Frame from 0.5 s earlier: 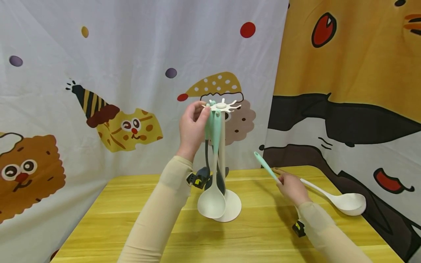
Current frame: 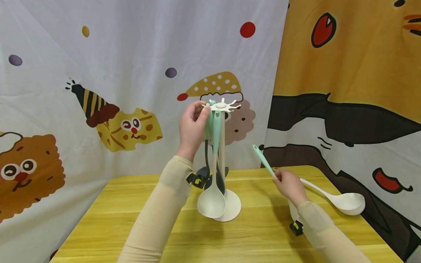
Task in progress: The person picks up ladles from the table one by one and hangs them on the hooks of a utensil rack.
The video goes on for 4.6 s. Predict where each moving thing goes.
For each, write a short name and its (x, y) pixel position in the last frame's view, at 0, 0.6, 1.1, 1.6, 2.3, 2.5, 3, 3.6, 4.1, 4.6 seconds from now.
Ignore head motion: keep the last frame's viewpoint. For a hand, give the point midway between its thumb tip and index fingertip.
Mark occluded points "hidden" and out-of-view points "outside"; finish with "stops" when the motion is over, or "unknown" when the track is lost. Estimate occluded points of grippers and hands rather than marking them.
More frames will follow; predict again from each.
small white ladle with mint green handle: (275, 177) (274, 174) (272, 170) (270, 162) (268, 154) (266, 151) (263, 144) (259, 140) (255, 137) (250, 136)
right hand: (277, 180) (274, 175) (273, 170) (271, 164) (269, 156) (267, 153) (263, 147) (258, 143) (256, 140) (250, 139)

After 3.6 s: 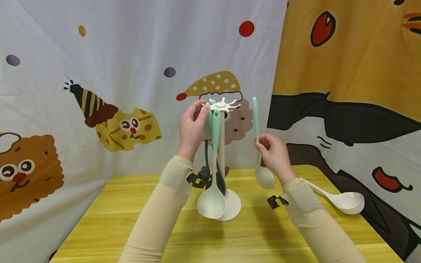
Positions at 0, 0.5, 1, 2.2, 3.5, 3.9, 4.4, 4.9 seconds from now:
small white ladle with mint green handle: (258, 140) (255, 137) (249, 136) (243, 138) (239, 142) (237, 143) (232, 144) (232, 143)
right hand: (258, 143) (255, 140) (250, 139) (243, 141) (238, 144) (237, 146) stops

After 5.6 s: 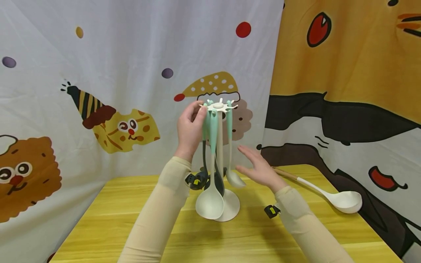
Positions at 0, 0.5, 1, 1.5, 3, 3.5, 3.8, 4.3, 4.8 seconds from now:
right hand: (239, 157) (242, 164) (250, 170) (259, 173) (295, 181) (305, 183) (309, 182) (309, 183) (309, 187)

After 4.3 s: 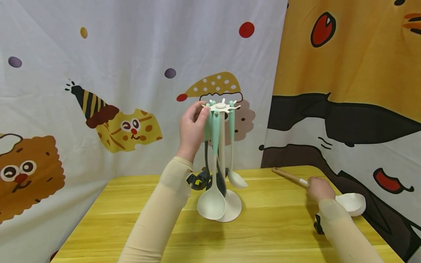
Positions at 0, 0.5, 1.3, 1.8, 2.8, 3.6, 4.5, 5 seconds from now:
white ladle with wooden handle: (316, 188) (315, 189) (313, 191) (308, 187) (287, 176) (278, 171) (270, 162) (267, 155)
right hand: (312, 185) (312, 188) (313, 190) (306, 186) (287, 174) (280, 169) (272, 162) (269, 157)

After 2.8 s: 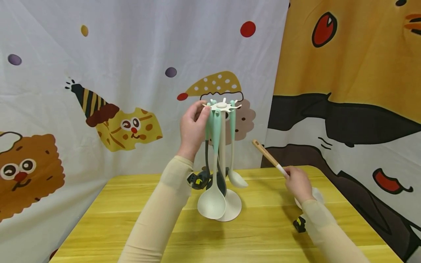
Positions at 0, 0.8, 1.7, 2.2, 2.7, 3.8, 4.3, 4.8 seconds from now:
white ladle with wooden handle: (287, 176) (278, 171) (270, 161) (268, 155) (266, 151) (255, 149) (252, 151) (249, 153)
right hand: (287, 174) (280, 169) (272, 162) (269, 156) (267, 154) (256, 154) (254, 155) (250, 157)

